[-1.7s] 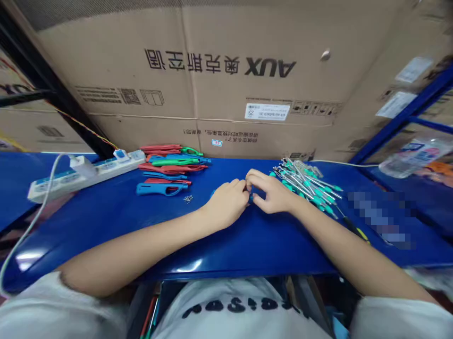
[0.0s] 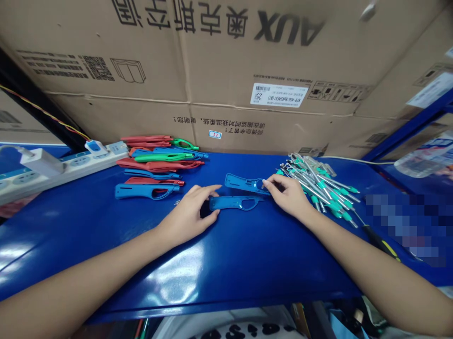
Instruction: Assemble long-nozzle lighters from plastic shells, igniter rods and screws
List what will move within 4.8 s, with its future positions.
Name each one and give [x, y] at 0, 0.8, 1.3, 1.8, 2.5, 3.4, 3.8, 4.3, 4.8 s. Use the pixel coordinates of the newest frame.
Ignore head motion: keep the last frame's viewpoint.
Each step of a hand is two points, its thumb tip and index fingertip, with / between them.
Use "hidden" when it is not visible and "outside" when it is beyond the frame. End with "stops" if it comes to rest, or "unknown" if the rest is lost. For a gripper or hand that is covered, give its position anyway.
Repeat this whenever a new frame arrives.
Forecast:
blue lighter shell half with slot: [246, 185] [237, 218] [236, 214] [234, 211] [233, 211] [224, 204] [226, 204] [224, 207] [225, 209]
blue lighter shell half: [235, 202] [235, 199] [226, 191] stops
metal igniter rod with wire and green collar: hidden hidden hidden hidden hidden [279, 186] [269, 194] [267, 196] [263, 198]
left hand: [218, 209]/[223, 188] [228, 228]/[233, 209] [224, 219]/[227, 209] [221, 217]/[222, 207] [221, 216]/[223, 208] [213, 212]/[214, 204] [218, 211]/[221, 199] [212, 213]/[220, 206] [222, 211]/[222, 209]
right hand: [261, 181]/[265, 190] [255, 210]/[259, 209] [255, 206]/[251, 205] [285, 175]/[281, 165] [310, 173]/[314, 175] [268, 186]/[265, 183] [260, 198]/[262, 195] [260, 201]/[263, 196] [257, 202]/[259, 200]

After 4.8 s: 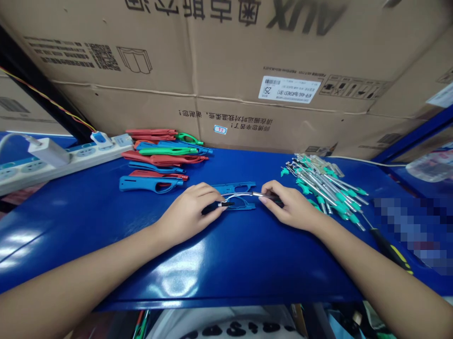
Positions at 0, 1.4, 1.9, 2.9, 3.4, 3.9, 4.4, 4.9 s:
metal igniter rod with wire and green collar: [268, 196] [258, 206] [258, 206] [259, 206] [256, 207] [255, 207] [262, 210] [262, 210]
left hand: [226, 208]/[226, 206] [221, 204]/[228, 202] [221, 204]/[227, 202] [221, 202]/[228, 198] [222, 203]/[225, 206] [220, 207]/[225, 207] [225, 218]/[235, 207] [227, 219]/[234, 212]
right hand: [262, 200]/[263, 198] [262, 206]/[261, 208] [261, 205]/[262, 208] [255, 210]/[262, 206] [251, 205]/[257, 207] [252, 204]/[258, 207] [243, 207]/[245, 209] [244, 207]/[246, 210]

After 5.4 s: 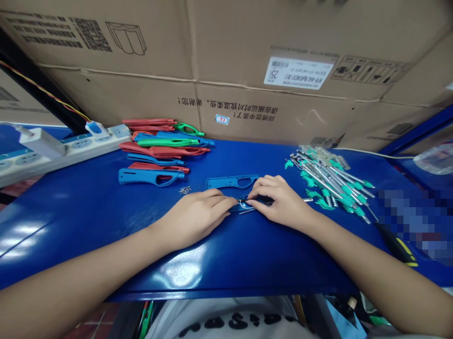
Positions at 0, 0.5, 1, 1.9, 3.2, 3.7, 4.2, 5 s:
metal igniter rod with wire and green collar: [265, 203] [266, 204] [266, 208] [256, 206] [256, 204] [257, 203] [266, 198] [268, 198]
right hand: [247, 202]/[249, 203] [248, 202]/[247, 202] [247, 199]/[246, 204] [252, 211]/[251, 209] [253, 207]/[246, 208] [253, 209]/[246, 209] [280, 172]/[274, 168] [286, 167]/[282, 168]

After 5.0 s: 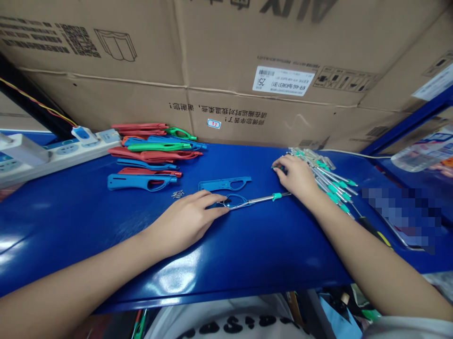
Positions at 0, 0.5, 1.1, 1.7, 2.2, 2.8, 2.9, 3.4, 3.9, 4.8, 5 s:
blue lighter shell half with slot: [228, 202] [228, 204] [226, 204] [225, 205] [223, 209] stops
metal igniter rod with wire and green collar: [259, 200] [260, 205] [259, 203] [258, 204] [252, 206] stops
green plastic trigger: hidden [262, 186] [263, 187] [255, 184] [236, 204] [234, 206] stops
left hand: [214, 214]/[231, 212] [217, 211]/[231, 213] [219, 210]/[229, 202] [219, 212]/[227, 203] [220, 215]/[229, 204] [220, 216]/[229, 207] [220, 217]/[229, 208] [219, 218]/[227, 209] [220, 217]/[228, 207] [221, 215]/[231, 199] [221, 216]/[229, 201]
right hand: [276, 169]/[273, 170] [263, 178]/[268, 183] [270, 186]/[266, 188] [261, 188]/[263, 189] [245, 205]/[247, 206] [242, 207]/[242, 209] [242, 207]/[241, 209] [240, 210]/[241, 212] [242, 211]/[242, 213] [244, 220]/[230, 206] [245, 219]/[230, 206]

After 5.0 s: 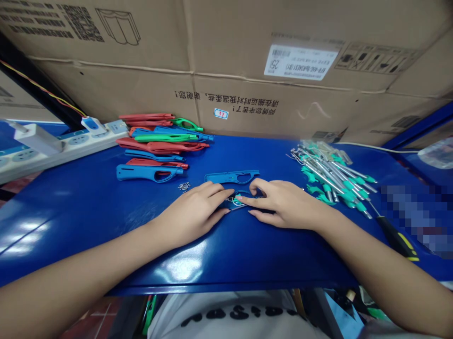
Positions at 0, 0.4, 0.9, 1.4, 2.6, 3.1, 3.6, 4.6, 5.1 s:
metal igniter rod with wire and green collar: [259, 202] [259, 202] [260, 201] [259, 201] [266, 191] [264, 196] [265, 196] [272, 201] [273, 202]
left hand: [228, 209]/[236, 194] [226, 209]/[233, 194] [226, 208]/[229, 204] [226, 208]/[233, 202] [229, 211]/[232, 200] [227, 210]/[232, 197] [227, 209]/[233, 197] [224, 206]/[233, 195] [225, 206]/[230, 193]
right hand: [253, 213]/[237, 199] [251, 214]/[235, 198] [253, 215]/[236, 197] [251, 214]/[237, 200] [244, 202]/[238, 195] [249, 215]/[237, 197] [249, 216]/[236, 198] [292, 159]/[285, 142] [320, 167]/[320, 169]

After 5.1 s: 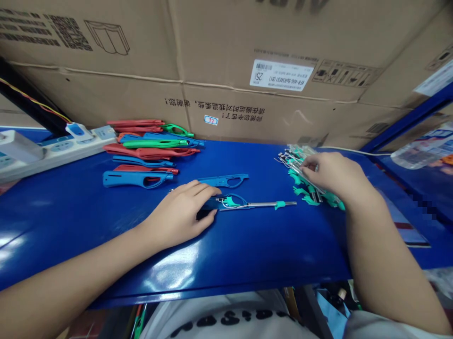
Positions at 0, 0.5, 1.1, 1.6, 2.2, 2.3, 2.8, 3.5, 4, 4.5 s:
blue lighter shell half with slot: [217, 203] [217, 203] [217, 205] [216, 205] [207, 205] stops
small translucent piezo igniter: hidden hidden hidden [301, 158] [229, 201] [228, 200] [223, 199] [223, 194] [218, 190] [223, 197]
left hand: [215, 210]/[220, 197] [215, 209]/[220, 196] [215, 211]/[219, 198] [216, 211]/[221, 196] [229, 202]/[236, 197] [230, 203]/[234, 194] [228, 203]/[231, 195] [225, 200]/[228, 198] [222, 194]/[221, 195] [223, 203]/[225, 197]
right hand: [304, 170]/[305, 172] [302, 167]/[302, 168] [297, 168]/[296, 169] [294, 163]/[296, 163] [227, 205]/[229, 200] [226, 204]/[228, 199] [231, 204]/[229, 198] [239, 193]/[238, 197] [233, 209]/[230, 209] [233, 204]/[237, 202]

